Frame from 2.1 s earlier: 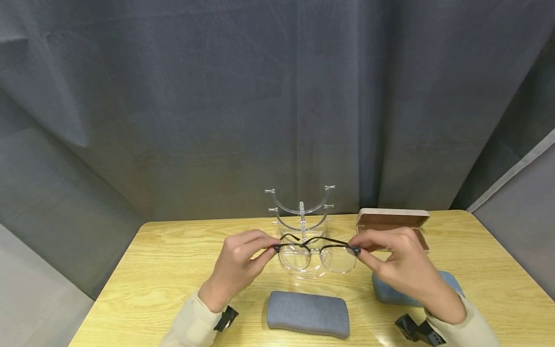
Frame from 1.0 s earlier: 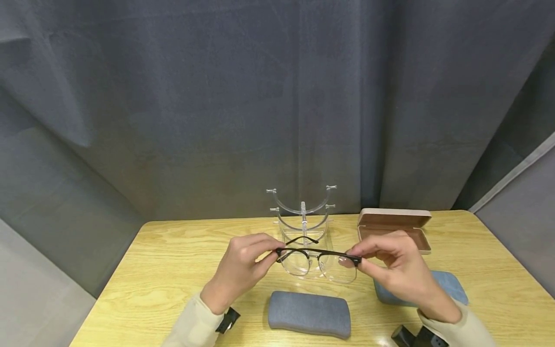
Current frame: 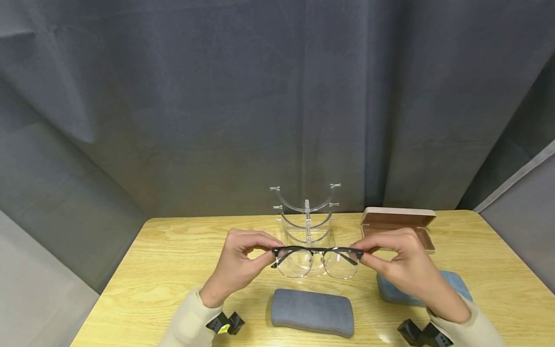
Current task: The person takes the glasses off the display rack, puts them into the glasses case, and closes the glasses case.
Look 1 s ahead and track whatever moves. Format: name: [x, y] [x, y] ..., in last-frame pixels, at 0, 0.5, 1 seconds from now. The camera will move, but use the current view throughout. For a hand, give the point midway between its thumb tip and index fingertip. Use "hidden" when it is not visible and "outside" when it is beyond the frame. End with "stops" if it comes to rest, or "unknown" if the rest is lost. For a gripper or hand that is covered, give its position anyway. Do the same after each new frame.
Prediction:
black half-rim glasses: [317, 256] [321, 253] [352, 256]
left hand: [289, 248] [293, 246] [321, 249]
right hand: [361, 251] [363, 249] [395, 253]

